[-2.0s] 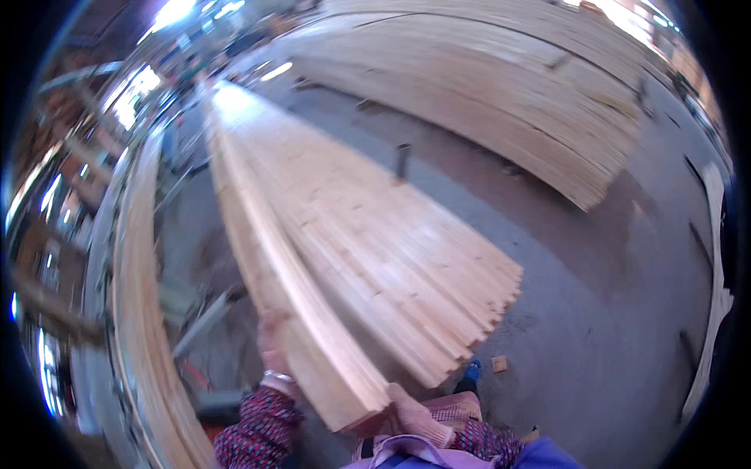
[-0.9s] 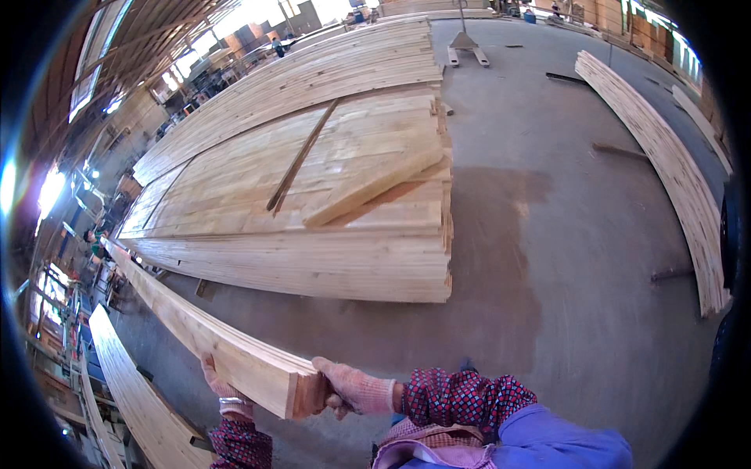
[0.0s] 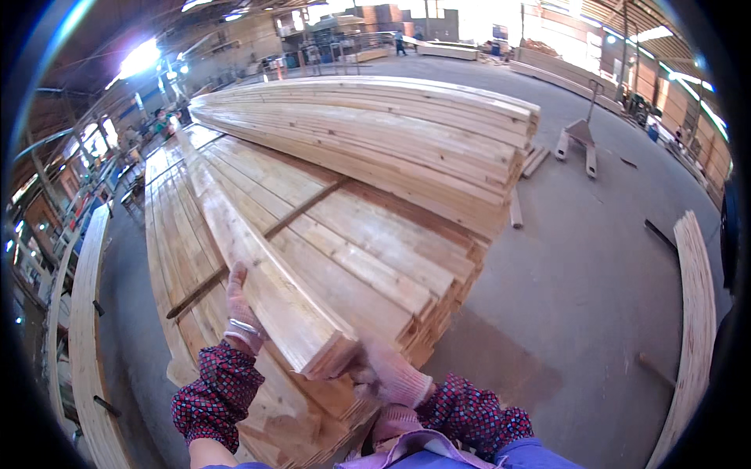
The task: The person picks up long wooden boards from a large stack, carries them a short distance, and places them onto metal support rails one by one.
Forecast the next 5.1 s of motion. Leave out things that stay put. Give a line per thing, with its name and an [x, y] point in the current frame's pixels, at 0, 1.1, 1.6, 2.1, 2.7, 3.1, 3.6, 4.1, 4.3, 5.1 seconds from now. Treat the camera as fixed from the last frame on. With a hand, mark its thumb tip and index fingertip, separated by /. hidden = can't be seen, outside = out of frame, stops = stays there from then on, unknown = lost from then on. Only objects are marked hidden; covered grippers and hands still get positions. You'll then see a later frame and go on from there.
bundle of long wooden boards: [258, 270] [370, 181] [385, 159] [352, 164] [352, 164] hidden hidden hidden hidden hidden
left hand: [241, 261]/[266, 256] [385, 168]/[383, 173] [405, 144]/[420, 149] [450, 195]/[447, 190] outside unknown
right hand: [362, 341]/[350, 355] [505, 193]/[490, 219] [547, 130]/[522, 136] [551, 138]/[541, 139] outside outside unknown

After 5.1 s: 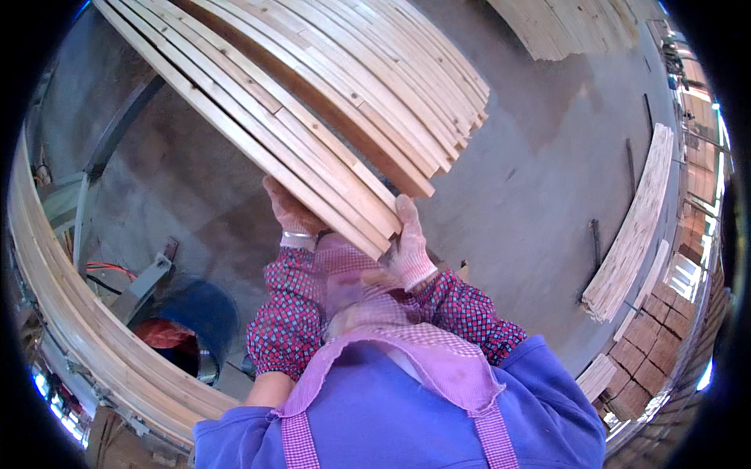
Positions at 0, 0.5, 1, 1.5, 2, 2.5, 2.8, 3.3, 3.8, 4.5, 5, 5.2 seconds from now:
bundle of long wooden boards: [276, 141] [242, 177] [215, 145] [168, 111] [242, 22] outside outside hidden outside outside hidden hidden
left hand: [263, 182]/[288, 155] [215, 188]/[264, 127] [202, 196]/[243, 140] [201, 197]/[229, 162] [202, 85]/[240, 61] outside outside unknown
right hand: [404, 197]/[373, 198] [378, 234]/[356, 233] [384, 260]/[364, 234] [389, 258]/[362, 248] [435, 193]/[391, 210] [593, 66]/[572, 61] [635, 58]/[628, 57] [662, 46]/[662, 46] [671, 71]/[666, 66] [642, 36]/[634, 34] [651, 42]/[645, 39] [647, 36]/[643, 34]

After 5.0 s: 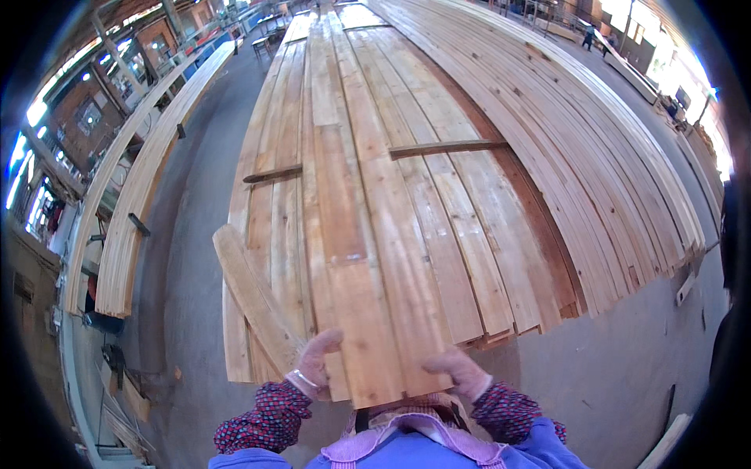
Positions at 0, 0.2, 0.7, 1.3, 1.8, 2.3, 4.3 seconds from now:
bundle of long wooden boards: [358, 223] [375, 209] [392, 188] [395, 198] [388, 200] [440, 172] [544, 142]
left hand: [331, 339]/[344, 333] [380, 360]/[383, 334] [385, 337]/[389, 331] [372, 359]/[369, 344] [414, 338]/[405, 327] [482, 318]/[460, 309] [558, 264]/[527, 239]
right hand: [429, 369]/[420, 359] [476, 349]/[472, 346] [579, 295]/[580, 292] [556, 281]/[556, 261] [419, 342]/[414, 330] [482, 307]/[485, 293] [572, 292]/[566, 291]

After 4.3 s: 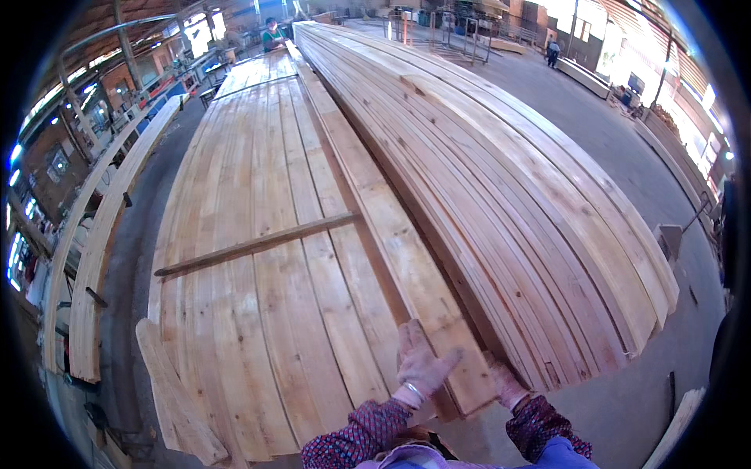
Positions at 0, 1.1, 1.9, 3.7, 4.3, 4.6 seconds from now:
bundle of long wooden boards: [387, 229] [363, 224] [69, 324] stops
bundle of long wooden boards: hidden hidden hidden [60, 343] [51, 329] [45, 318]
left hand: [451, 352]/[410, 326] [448, 348]/[417, 326] [146, 457]/[143, 443] [74, 351]/[85, 359] [67, 348]/[75, 351] [69, 344]/[76, 344]
right hand: [474, 379]/[472, 373] [481, 421]/[462, 418] [193, 461]/[197, 467] [82, 381]/[84, 381] [70, 377]/[75, 377] [75, 378]/[79, 377]

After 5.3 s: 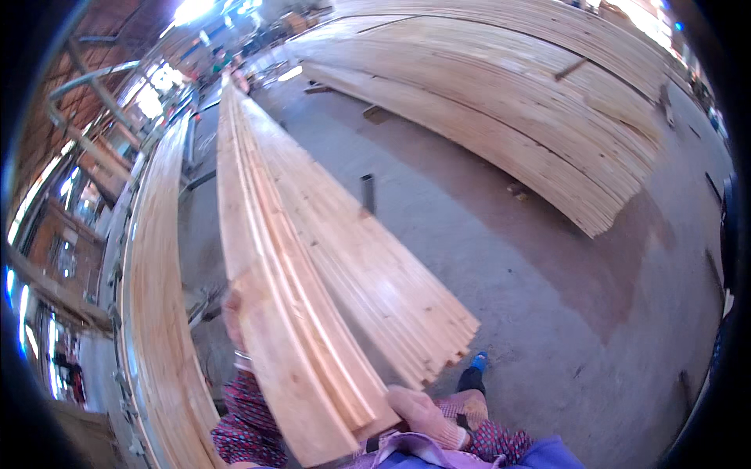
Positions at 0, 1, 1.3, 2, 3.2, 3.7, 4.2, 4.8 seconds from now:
bundle of long wooden boards: [287, 299] [574, 68] [593, 60] [629, 56] [625, 52] [617, 61] [626, 49] hidden
left hand: [233, 296]/[248, 272] [573, 27]/[576, 30] [590, 32]/[587, 33] [623, 40]/[619, 41] [622, 73]/[621, 74] [632, 80]/[623, 79] [659, 132]/[648, 133] [617, 302]/[608, 304]
right hand: [389, 411]/[381, 399] [653, 78]/[651, 91] [654, 80]/[651, 84] [662, 69]/[659, 74] [660, 100]/[655, 102] [662, 106]/[657, 108] [649, 118]/[640, 122] [608, 226]/[611, 238]

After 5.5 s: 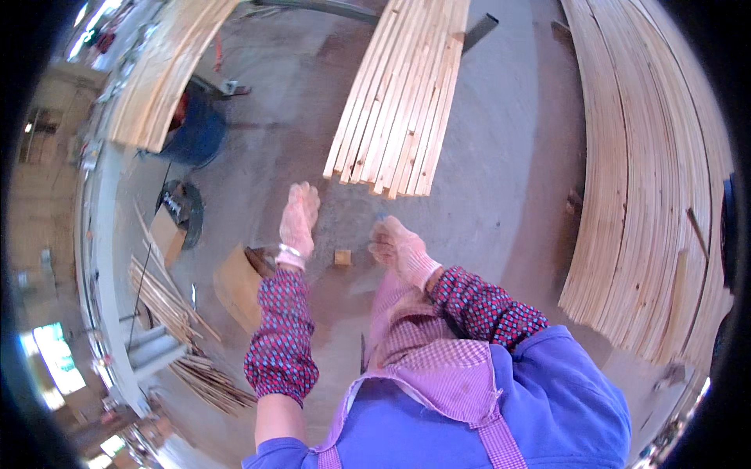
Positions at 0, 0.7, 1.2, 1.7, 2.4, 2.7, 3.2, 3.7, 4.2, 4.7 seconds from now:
bundle of long wooden boards: [370, 88] [364, 96] [338, 37] [337, 3] [475, 22] [611, 90] [712, 232] hidden hidden hidden
left hand: [294, 188]/[309, 187] [342, 116]/[360, 129] [321, 77]/[353, 89] [302, 67]/[330, 76] outside/[465, 20] [567, 33]/[576, 59] [708, 175]/[702, 182] unknown
right hand: [387, 219]/[377, 230] [365, 184]/[357, 182] [314, 167]/[319, 164] [307, 159]/[303, 163] [431, 174]/[394, 158] [582, 253]/[534, 250] [693, 334]/[676, 324] unknown

